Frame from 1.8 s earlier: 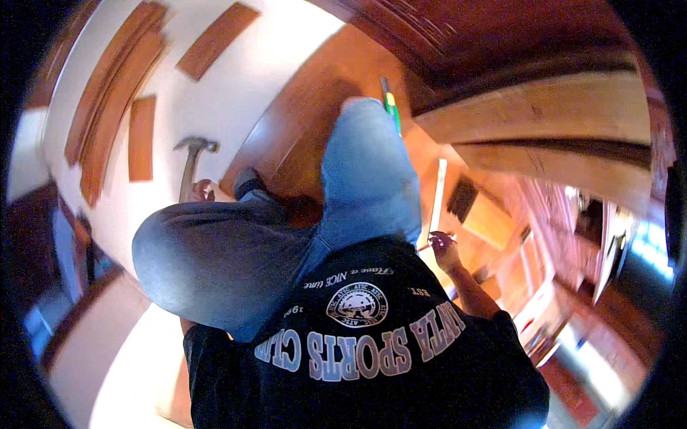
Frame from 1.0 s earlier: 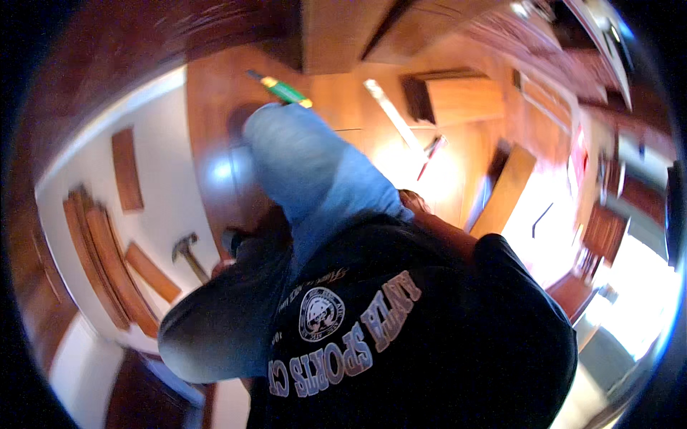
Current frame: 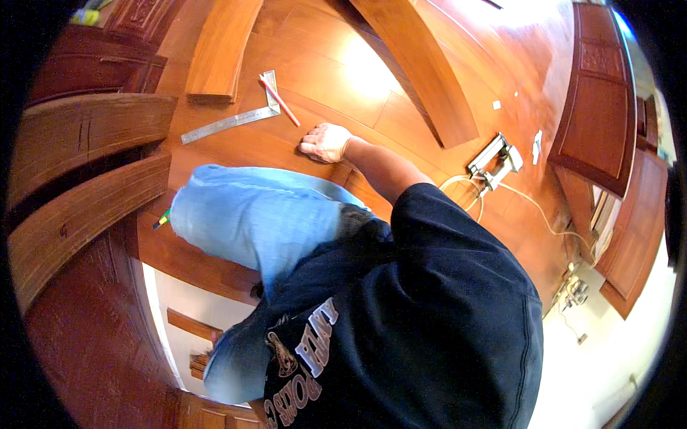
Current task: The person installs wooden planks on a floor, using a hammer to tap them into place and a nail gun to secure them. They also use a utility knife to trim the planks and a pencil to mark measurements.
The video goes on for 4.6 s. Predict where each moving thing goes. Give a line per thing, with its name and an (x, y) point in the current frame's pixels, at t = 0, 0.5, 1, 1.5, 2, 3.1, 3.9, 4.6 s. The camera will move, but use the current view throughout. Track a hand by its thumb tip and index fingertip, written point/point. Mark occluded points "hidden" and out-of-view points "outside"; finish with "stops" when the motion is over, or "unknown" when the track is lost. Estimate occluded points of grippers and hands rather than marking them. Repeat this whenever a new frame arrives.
claw hammer: hidden hidden hidden (286, 344) (271, 312) (242, 306) stops
silver pneumatic nail gun: (495, 163) (495, 163) (493, 165) hidden hidden (154, 303) (168, 294) (141, 279)
left hand: (213, 328)/(214, 320) (196, 319)/(196, 308) (210, 306)/(210, 292) (229, 312)/(222, 303) (290, 309)/(287, 317) (210, 283)/(200, 284) (197, 261)/(199, 258) (200, 257)/(201, 254)
right hand: (310, 157)/(306, 150) (303, 154)/(297, 149) (497, 163)/(505, 153) (488, 118)/(490, 106) (495, 34)/(485, 17) (154, 299)/(148, 287) (165, 284)/(167, 278) (138, 277)/(138, 264)

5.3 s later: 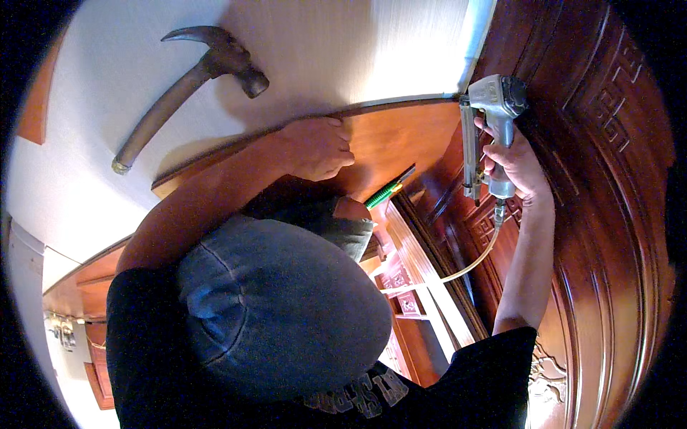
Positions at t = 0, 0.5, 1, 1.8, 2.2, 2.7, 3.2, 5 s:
silver pneumatic nail gun: (492, 123) (487, 190) (155, 220) (153, 203) (222, 181) (344, 158) (397, 145) (345, 236)
left hand: (337, 167)/(337, 161) (331, 163)/(333, 155) (54, 186)/(48, 183) (59, 188)/(55, 184) (57, 189)/(52, 186) (227, 163)/(230, 154) (223, 157)/(223, 150) unknown
right hand: (485, 148)/(482, 122) (476, 216)/(485, 177) (244, 277)/(248, 228) (222, 244)/(219, 203) (267, 218)/(256, 176) (359, 182)/(354, 139) (402, 168)/(398, 138) (331, 224)/(346, 227)

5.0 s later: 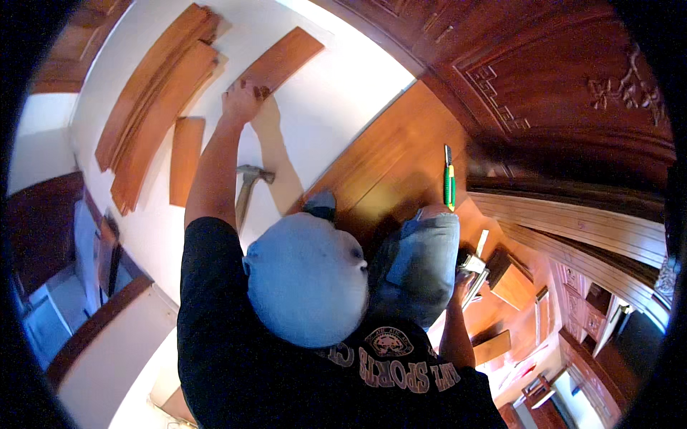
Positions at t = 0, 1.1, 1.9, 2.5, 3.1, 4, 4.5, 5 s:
claw hammer: (246, 193) (246, 193) (246, 193) (246, 193) (246, 193) (246, 193) (246, 193) (247, 173)
silver pneumatic nail gun: (472, 277) (474, 253) (474, 253) (474, 253) (474, 253) (474, 253) hidden hidden
short wooden floor plank: (278, 64) (366, 93) (372, 95) (372, 95) (371, 95) (371, 96) (360, 103) (360, 103)
left hand: (261, 100)/(248, 84) (362, 117)/(347, 89) (361, 106)/(346, 81) (361, 106)/(345, 81) (362, 107)/(345, 80) (353, 113)/(335, 95) (286, 137)/(278, 120) (254, 190)/(244, 180)
right hand: (457, 275)/(474, 272) (432, 210)/(432, 204) (429, 209)/(430, 208) (429, 208)/(429, 205) (428, 208)/(429, 207) (419, 207)/(423, 204) (430, 211)/(433, 205) (361, 148)/(358, 126)

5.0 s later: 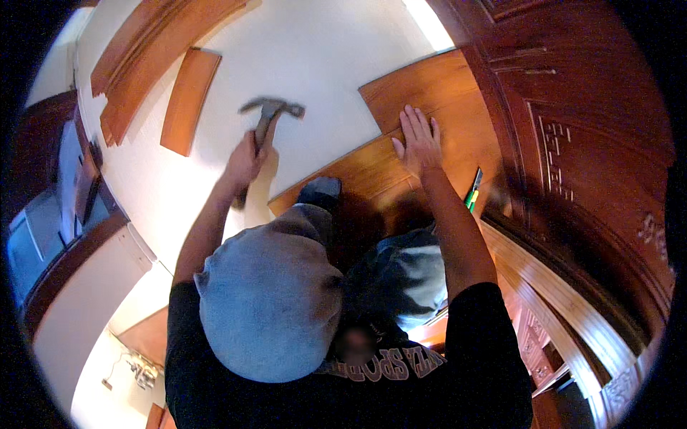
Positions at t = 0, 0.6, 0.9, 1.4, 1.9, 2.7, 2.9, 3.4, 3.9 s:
claw hammer: (261, 131) (350, 60) (342, 48) (316, 66) (351, 133) (331, 133) (349, 131) (348, 134) (334, 142)
left hand: (264, 148)/(254, 133) (332, 78)/(336, 63) (316, 73)/(321, 49) (291, 97)/(296, 70) (309, 150)/(323, 131) (300, 155)/(306, 137) (314, 157)/(319, 135) (317, 156)/(321, 138) (305, 167)/(312, 147)

